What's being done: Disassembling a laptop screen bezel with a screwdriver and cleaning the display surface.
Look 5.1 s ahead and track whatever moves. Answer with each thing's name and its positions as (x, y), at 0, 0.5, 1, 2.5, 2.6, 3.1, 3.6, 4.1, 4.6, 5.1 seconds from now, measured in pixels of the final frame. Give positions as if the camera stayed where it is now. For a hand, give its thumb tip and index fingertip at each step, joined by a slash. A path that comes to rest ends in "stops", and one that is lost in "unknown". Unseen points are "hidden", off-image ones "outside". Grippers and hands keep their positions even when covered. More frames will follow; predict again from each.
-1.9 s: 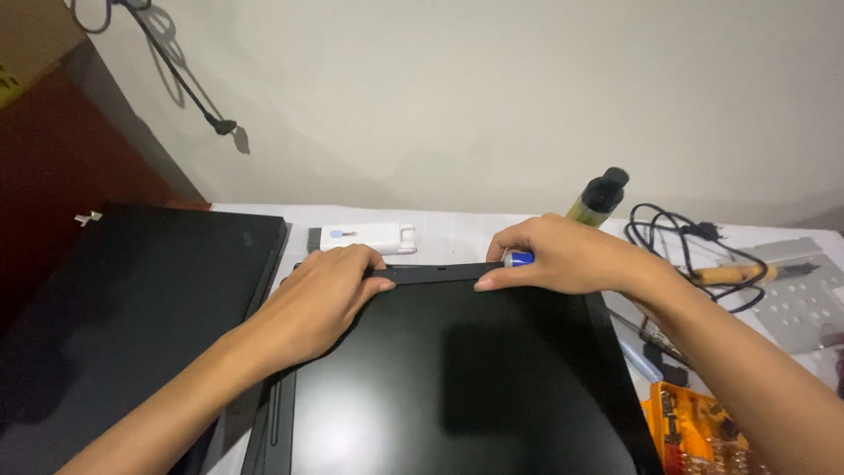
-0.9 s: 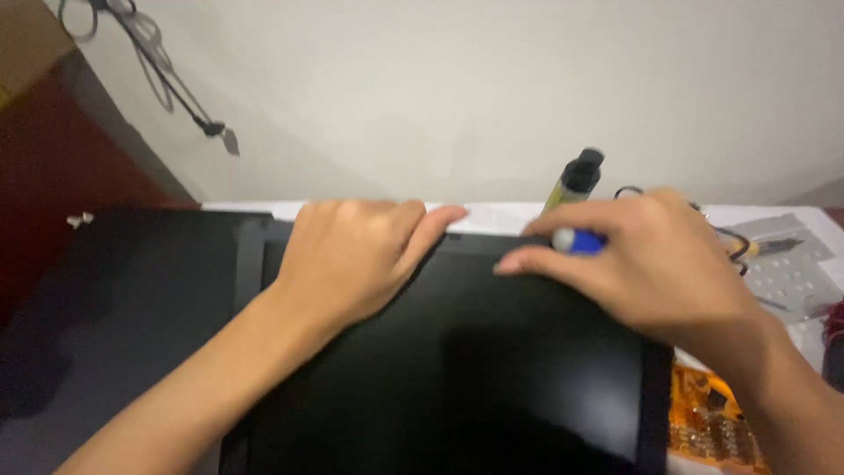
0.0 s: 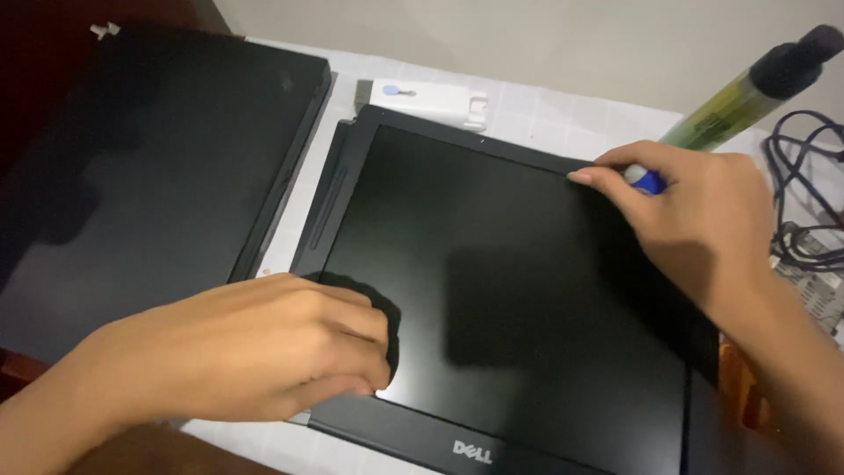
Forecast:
blue and grey screwdriver: (646, 181) (653, 193) (688, 187) outside outside outside outside outside outside (760, 336)
Dell laptop screen with black bezel: (508, 301) (505, 302) (487, 307) (637, 267) (637, 267) (637, 267) (637, 267) (637, 267) (637, 267) (498, 310)
left hand: (361, 386)/(352, 395) (320, 360)/(333, 386) (369, 405)/(372, 394) (677, 320)/(699, 347) (695, 316)/(713, 336) (753, 346)/(728, 350) (690, 427)/(695, 403) (730, 408)/(707, 383) (663, 283)/(654, 299) (463, 183)/(456, 197)
right hand: (579, 174)/(605, 168) (590, 180)/(604, 172) (618, 174)/(631, 162) outside outside outside outside outside (828, 248)/(775, 276) (656, 297)/(686, 270)

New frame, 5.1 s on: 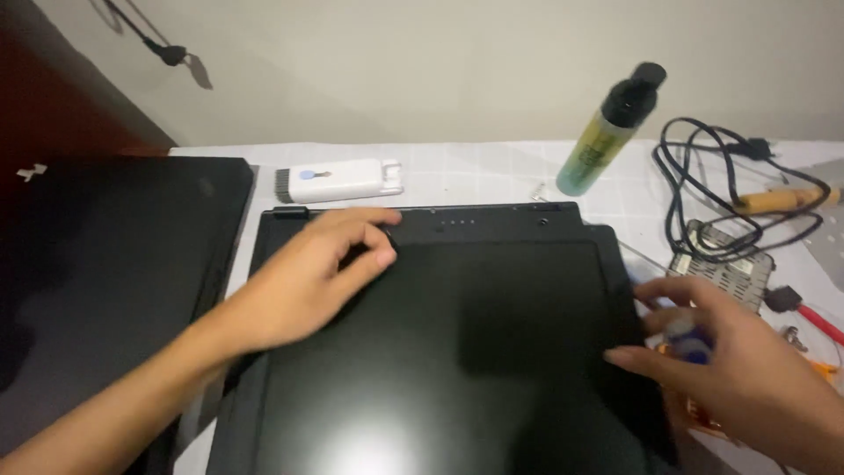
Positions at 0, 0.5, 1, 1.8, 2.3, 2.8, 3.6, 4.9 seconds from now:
blue and grey screwdriver: (688, 343) (700, 293) (450, 268) (825, 324) (806, 408) (717, 385) (592, 292) (401, 260)
Dell laptop screen with black bezel: (442, 369) (455, 382) (457, 366) stops
left hand: (386, 254)/(386, 265) (383, 235)/(387, 255) (381, 242)/(387, 253) (404, 260)/(404, 255) (663, 341)/(685, 349) (598, 319)/(610, 279) (367, 241)/(373, 224) (359, 226)/(372, 213)
right hand: (589, 322)/(614, 288) (612, 300)/(603, 258) (442, 259)/(433, 257) (735, 326)/(703, 289) (747, 400)/(725, 343) (755, 395)/(699, 360) (577, 314)/(553, 288) (424, 252)/(386, 244)

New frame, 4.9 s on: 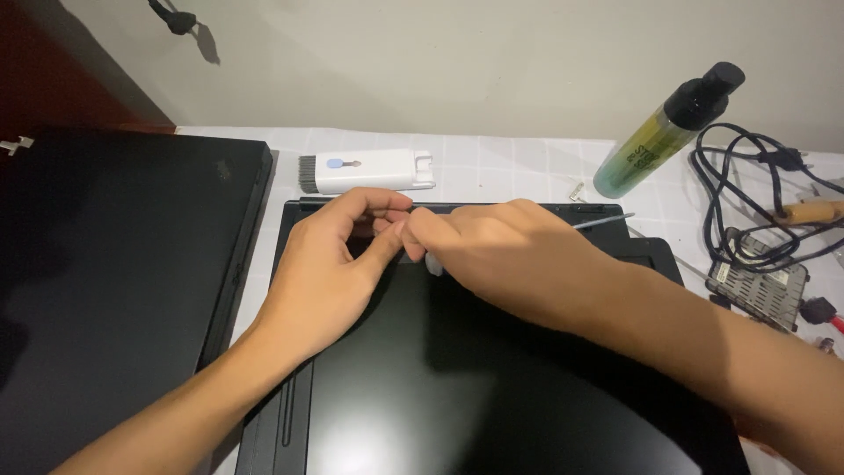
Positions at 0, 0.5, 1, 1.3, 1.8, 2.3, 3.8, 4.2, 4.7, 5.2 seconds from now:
blue and grey screwdriver: (440, 261) (491, 246) (522, 156) (465, 114) (445, 105) (446, 106) (445, 142) (446, 151) (456, 144) (443, 148)
left hand: (401, 224)/(410, 210) (399, 225)/(409, 209) (425, 241)/(438, 226) (444, 226)/(449, 221) (432, 221)/(425, 230) (432, 222)/(422, 233) (441, 228)/(435, 217) (443, 229)/(447, 232) (450, 231)/(437, 230) (449, 230)/(440, 236)
right hand: (464, 253)/(427, 244) (463, 268)/(470, 253) (440, 166)/(446, 170) outside/(427, 63) outside/(427, 65) outside/(424, 72) (407, 97)/(396, 53) (403, 156)/(459, 94) (405, 147)/(465, 101) (422, 177)/(407, 90)

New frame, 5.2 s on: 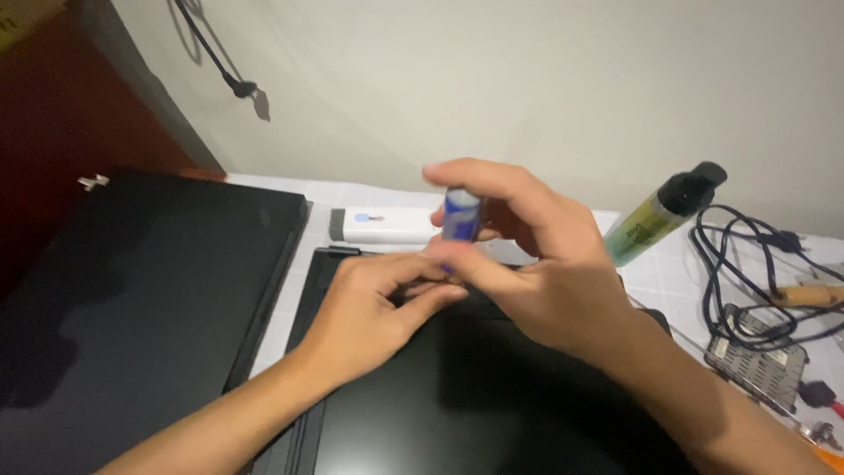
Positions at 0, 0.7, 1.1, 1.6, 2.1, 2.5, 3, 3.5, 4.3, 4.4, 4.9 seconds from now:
blue and grey screwdriver: (459, 227) (461, 230) (467, 222) (482, 234) (484, 235) (468, 229) (461, 241) (464, 228) (489, 250) (495, 259) (401, 204)
left hand: (460, 291)/(451, 295) (451, 289)/(453, 279) (455, 294)/(452, 278) (443, 294)/(453, 291) (448, 295)/(460, 270) (456, 296)/(439, 293) (467, 301)/(460, 261) (466, 256)/(451, 246) (556, 245)/(477, 281) (570, 277)/(479, 292) (439, 185)/(385, 218)
right hand: (440, 249)/(433, 180) (444, 253)/(431, 175) (435, 252)/(459, 175) (437, 272)/(429, 214) (421, 264)/(435, 211) (431, 267)/(435, 167) (449, 239)/(439, 193) (455, 229)/(445, 186) (502, 340)/(477, 289) (495, 345)/(487, 324) (495, 336)/(476, 294)

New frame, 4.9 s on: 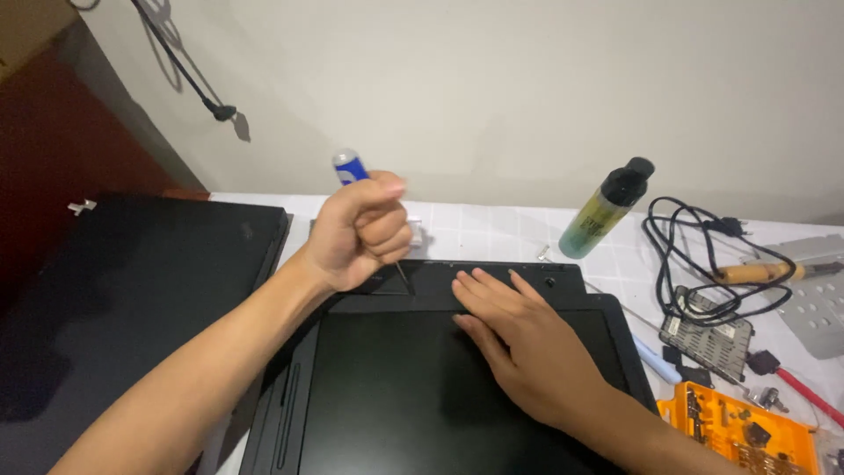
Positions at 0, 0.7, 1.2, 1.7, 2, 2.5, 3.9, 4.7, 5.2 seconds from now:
blue and grey screwdriver: (369, 205) (411, 214) (410, 209) (399, 211) (400, 210) (499, 358) (495, 327) (380, 312) (378, 310)
left hand: (402, 186)/(355, 219) (428, 178)/(433, 176) (441, 217)/(427, 196) (405, 225)/(382, 210) (427, 231)/(428, 157) (508, 348)/(526, 330) (511, 330)/(516, 310) (399, 310)/(406, 291) (402, 309)/(408, 295)
right hand: (464, 322)/(447, 287) (469, 320)/(447, 290) (470, 319)/(448, 282) (470, 315)/(450, 287) (531, 305)/(497, 277) (741, 413)/(721, 413) (710, 450)/(678, 420) (724, 416)/(720, 449) (740, 418)/(729, 452)

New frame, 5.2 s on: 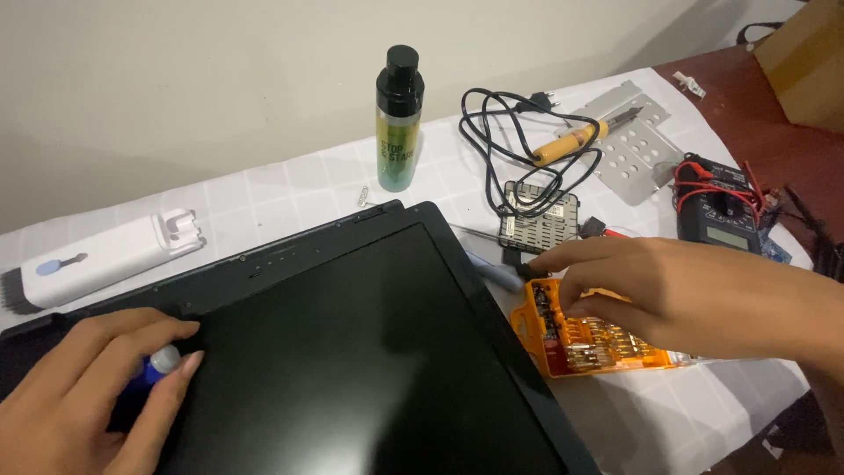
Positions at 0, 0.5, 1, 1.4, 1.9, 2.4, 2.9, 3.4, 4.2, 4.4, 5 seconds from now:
blue and grey screwdriver: (149, 371) (65, 343) outside outside outside outside outside outside outside outside outside
left hand: (190, 351)/(194, 328) (105, 324)/(106, 300) (50, 365)/(75, 347) (34, 386)/(44, 350) (41, 384)/(51, 354) outside outside outside outside outside outside
right hand: (591, 299)/(590, 333) (416, 330)/(389, 312) (107, 339)/(136, 346) (73, 344)/(96, 349) (112, 334)/(110, 345) (71, 341)/(73, 350) outside (2, 381)/(17, 371) (26, 382)/(89, 348) (36, 363)/(79, 346) outside

